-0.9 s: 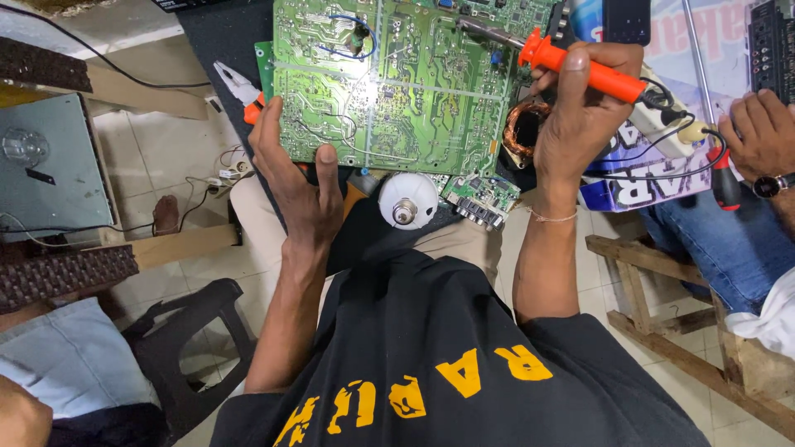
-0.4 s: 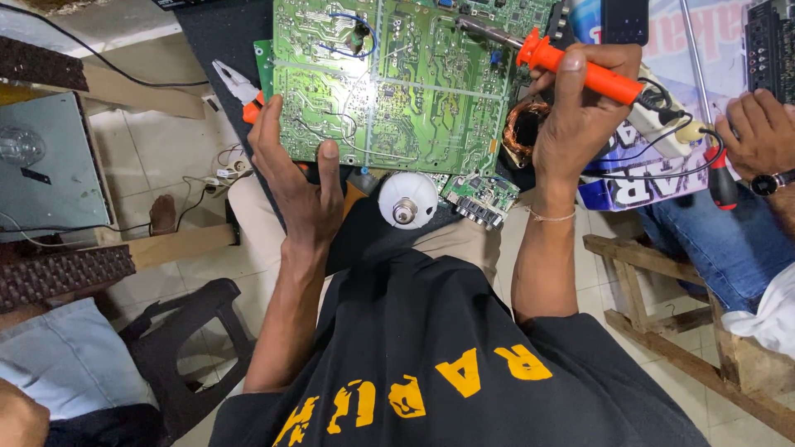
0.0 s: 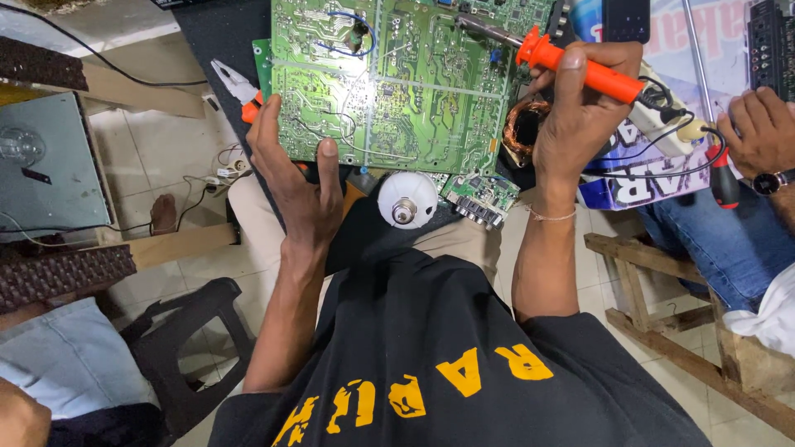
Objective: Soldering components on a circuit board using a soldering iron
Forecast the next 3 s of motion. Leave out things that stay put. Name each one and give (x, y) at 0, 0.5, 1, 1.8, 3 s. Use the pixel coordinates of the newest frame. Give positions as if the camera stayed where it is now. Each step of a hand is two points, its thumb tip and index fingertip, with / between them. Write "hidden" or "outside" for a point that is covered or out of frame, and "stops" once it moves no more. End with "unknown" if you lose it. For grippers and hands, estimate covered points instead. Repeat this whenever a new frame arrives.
orange-handled soldering iron: (559, 60) (566, 65) (564, 69) (559, 73) (547, 71)
right hand: (576, 50)/(579, 58) (596, 55)/(592, 63) (591, 57)/(587, 66) (580, 62)/(583, 70) (566, 60)/(569, 65)

